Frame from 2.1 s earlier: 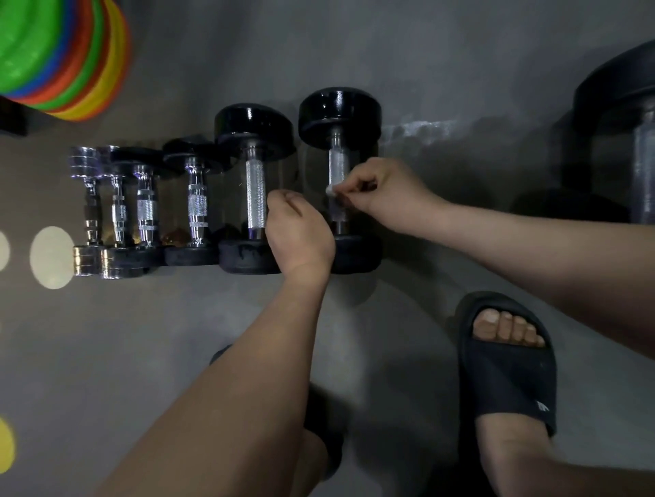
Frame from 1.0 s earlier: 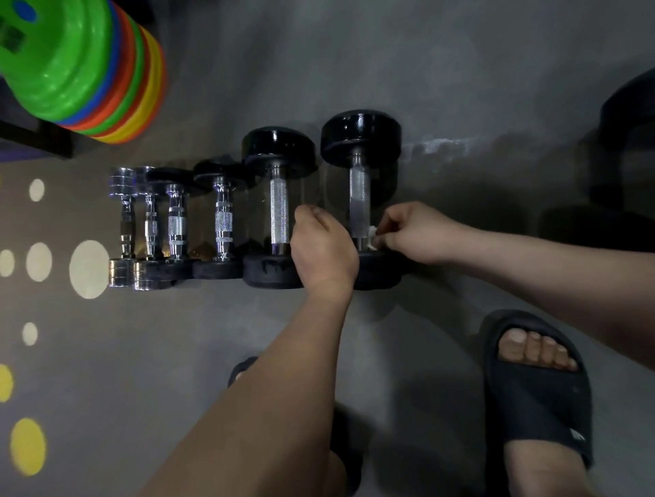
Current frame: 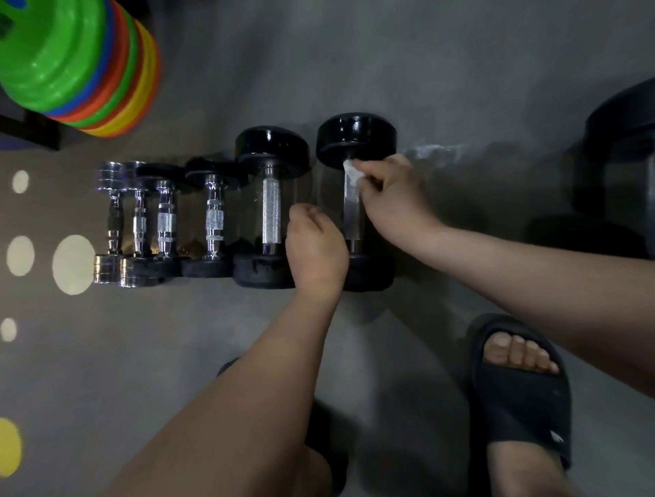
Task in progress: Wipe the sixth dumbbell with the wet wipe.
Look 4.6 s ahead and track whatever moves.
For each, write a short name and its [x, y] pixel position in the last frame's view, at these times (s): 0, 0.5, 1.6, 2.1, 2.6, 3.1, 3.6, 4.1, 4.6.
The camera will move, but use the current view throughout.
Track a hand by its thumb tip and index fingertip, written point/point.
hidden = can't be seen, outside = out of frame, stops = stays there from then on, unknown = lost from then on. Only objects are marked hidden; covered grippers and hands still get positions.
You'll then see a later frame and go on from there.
white wet wipe: [352, 172] [355, 172] [335, 167] [333, 199] [340, 167] [345, 173] [349, 179] [347, 179] [339, 163]
left hand: [309, 210]/[315, 210] [353, 174]/[347, 181] [339, 162]/[341, 173] [337, 192]/[336, 207] [343, 169]/[341, 179] [340, 168]/[330, 182] [366, 179]/[349, 186] [361, 183]/[345, 191] [344, 163]/[336, 175]
right hand: [359, 176]/[350, 164] [394, 154]/[396, 146] [368, 148]/[379, 115] [364, 149]/[372, 116] [373, 148]/[375, 111] stops

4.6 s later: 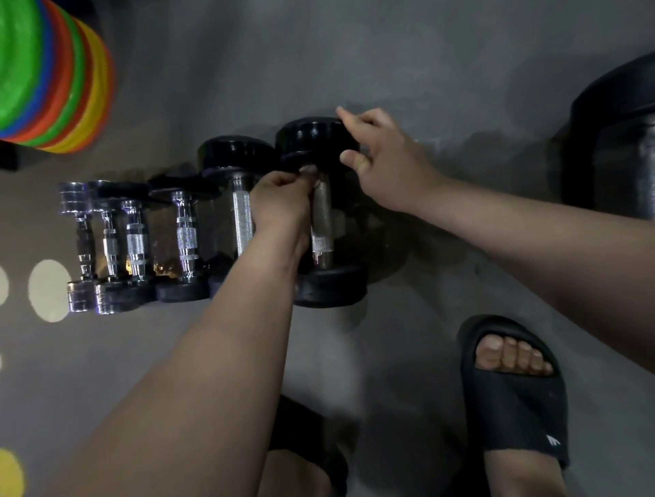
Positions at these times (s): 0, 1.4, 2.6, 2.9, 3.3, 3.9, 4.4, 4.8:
white wet wipe: [310, 171] [326, 186] [319, 244] [325, 254] [332, 253] [323, 183] [315, 211] [330, 176]
left hand: [316, 170]/[308, 184] [336, 190]/[317, 195] [282, 247]/[292, 233] [283, 248]/[297, 239] stops
right hand: [346, 153]/[344, 108] [350, 155]/[363, 125] [329, 244]/[327, 239] [328, 257]/[339, 250] [337, 251]/[342, 246] [326, 179]/[324, 183] [324, 215]/[318, 218] [320, 173]/[330, 181]

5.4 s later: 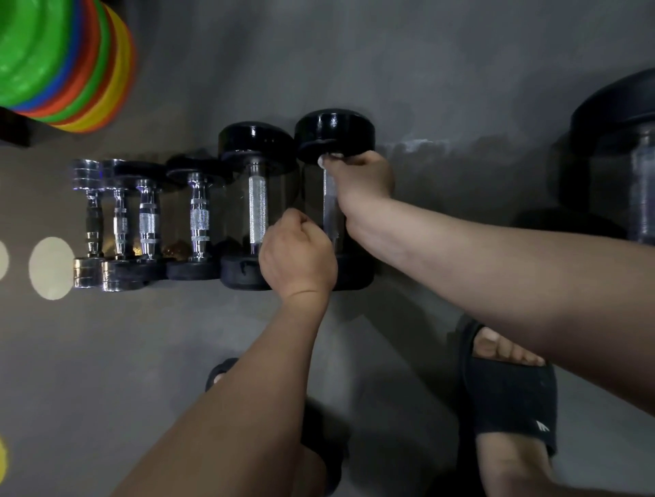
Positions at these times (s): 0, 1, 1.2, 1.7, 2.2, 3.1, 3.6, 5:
white wet wipe: [324, 161] [338, 199] [324, 221] [339, 188] [317, 222] [325, 227] [329, 159] [327, 219]
left hand: [298, 226]/[309, 229] [295, 227]/[308, 226] [291, 228]/[302, 224] [270, 250]/[267, 246] [272, 245]/[265, 250] [269, 243]/[263, 250] [268, 243]/[264, 251] [274, 246]/[268, 255]
right hand: [321, 158]/[337, 166] [329, 202]/[349, 208] [319, 219]/[348, 218] [351, 187]/[334, 179] [339, 230]/[318, 232] [351, 227]/[328, 232] [351, 188]/[318, 165] [326, 210]/[348, 212]

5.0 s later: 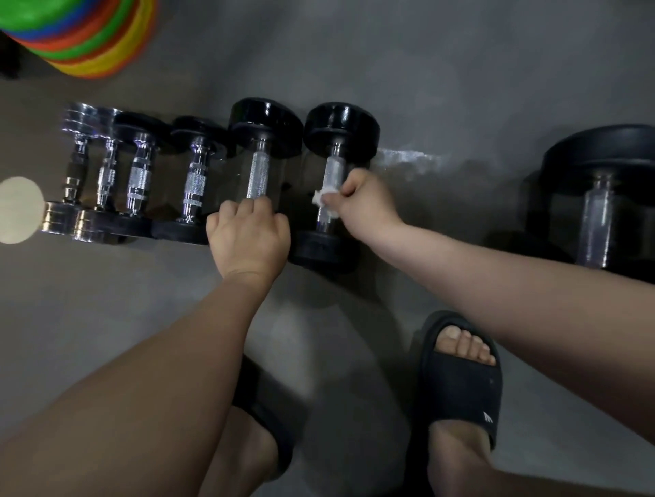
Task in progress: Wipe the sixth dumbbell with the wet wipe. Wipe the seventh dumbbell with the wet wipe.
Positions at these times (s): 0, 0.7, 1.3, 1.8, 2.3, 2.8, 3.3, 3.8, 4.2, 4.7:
white wet wipe: [324, 202] [557, 217] outside outside [628, 195] [620, 207] [607, 207] [595, 252] [605, 268] [612, 267]
matte black dumbbell with steel handle: [597, 225] [597, 225] [597, 225] [597, 225] [592, 227] [590, 225] [587, 228] [584, 224] [577, 222] [572, 225]
left hand: [268, 220]/[260, 228] [443, 212]/[449, 203] outside [613, 221]/[627, 224] [581, 241]/[590, 237] [573, 246]/[583, 238] [563, 246]/[576, 241] [555, 244]/[570, 242] [551, 246]/[558, 239] [542, 242]/[550, 240]
right hand: [325, 194]/[346, 198] [585, 225]/[556, 197] outside outside/[654, 222] [624, 195]/[618, 195] [621, 211]/[617, 225] [619, 207]/[607, 207] [616, 253]/[604, 256] [611, 268]/[633, 276] [612, 270]/[620, 272]

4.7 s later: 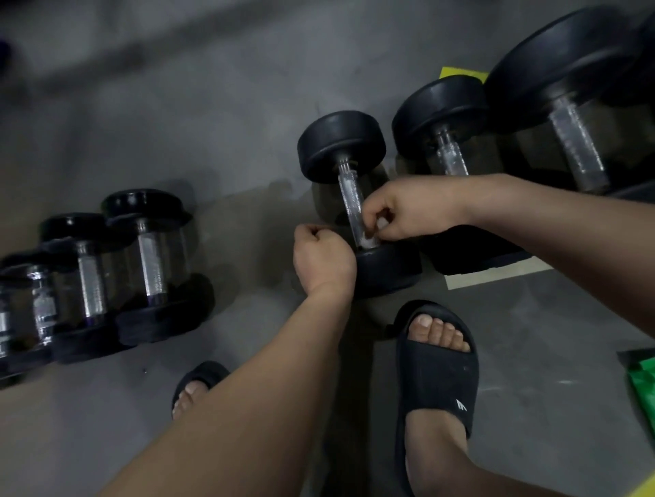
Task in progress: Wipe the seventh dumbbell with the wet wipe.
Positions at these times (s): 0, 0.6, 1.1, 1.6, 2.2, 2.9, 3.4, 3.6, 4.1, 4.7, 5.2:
white wet wipe: [372, 235] [366, 241] [360, 234] [353, 225] [344, 177] [352, 180] [349, 199] [343, 191] [347, 220] [352, 243] [352, 237]
matte black dumbbell with steel handle: [354, 205] [354, 202] [351, 201] [350, 201] [351, 207] [353, 207] [349, 207] [348, 207] [345, 205] [340, 207] [335, 209]
left hand: [319, 235]/[327, 230] [322, 230]/[333, 234] [318, 231]/[330, 236] [318, 232]/[330, 237] [315, 232]/[327, 237] [315, 230]/[329, 237] [310, 233]/[324, 239] [310, 234]/[324, 242] [302, 237]/[313, 241] [295, 243]/[309, 246] [296, 234]/[310, 239]
right hand: [379, 235]/[374, 238] [371, 244]/[373, 243] [366, 234]/[361, 236] [355, 224]/[359, 225] [343, 174]/[358, 191] [347, 172]/[357, 184] [345, 193]/[362, 207] [336, 181]/[352, 185] [341, 220]/[362, 216] [348, 249]/[367, 243] [358, 234]/[354, 230]

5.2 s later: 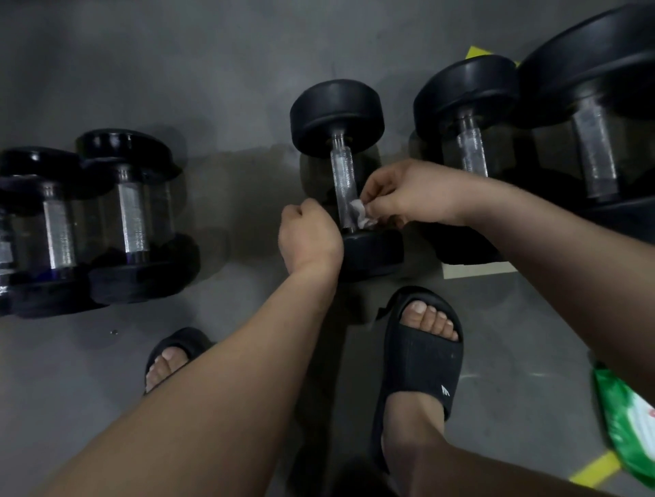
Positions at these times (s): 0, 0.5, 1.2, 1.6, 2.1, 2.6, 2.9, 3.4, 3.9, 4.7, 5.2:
white wet wipe: [361, 214] [345, 207] [336, 218] [336, 195] [331, 197] [329, 143] [333, 145] [337, 206] [337, 212] [330, 177] [315, 150]
matte black dumbbell with steel handle: [345, 182] [333, 185] [335, 182] [337, 183] [336, 183] [337, 186] [337, 185] [335, 184] [335, 183] [333, 185] [323, 188]
left hand: [302, 204]/[315, 211] [281, 211]/[294, 219] [285, 213]/[297, 219] [287, 211]/[303, 219] [288, 208]/[304, 217] [289, 207]/[303, 217] [290, 206]/[304, 216] [287, 209]/[303, 216] [287, 215]/[299, 216] [299, 206]/[306, 208] [280, 215]/[296, 218]
right hand: [368, 213]/[364, 208] [341, 217]/[353, 210] [340, 222]/[339, 216] [339, 195]/[338, 194] [336, 200]/[334, 194] [330, 149]/[332, 142] [332, 153]/[331, 146] [347, 204]/[335, 203] [346, 210]/[330, 213] [336, 185]/[326, 177] [319, 157]/[312, 150]

